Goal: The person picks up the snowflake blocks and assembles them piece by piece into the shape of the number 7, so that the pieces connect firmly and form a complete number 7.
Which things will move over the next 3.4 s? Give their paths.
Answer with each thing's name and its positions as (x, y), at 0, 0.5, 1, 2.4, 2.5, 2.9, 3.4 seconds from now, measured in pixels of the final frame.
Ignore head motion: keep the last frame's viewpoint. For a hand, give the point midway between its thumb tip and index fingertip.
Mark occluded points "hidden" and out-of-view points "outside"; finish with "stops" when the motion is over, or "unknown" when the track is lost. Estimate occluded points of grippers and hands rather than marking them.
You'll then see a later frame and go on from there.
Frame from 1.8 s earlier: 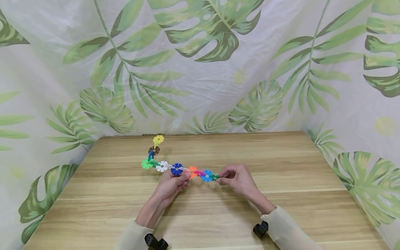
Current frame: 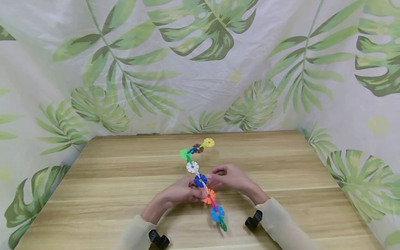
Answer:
multicolored snowflake block chain: (201, 181) (203, 190) (206, 188) (212, 193) (213, 191) (210, 182) (210, 180)
left hand: (198, 194) (198, 204) (196, 204) (177, 151) (175, 152) (171, 153) (174, 158)
right hand: (200, 176) (192, 177) (197, 177) (201, 180) (201, 177) (205, 177) (206, 179)

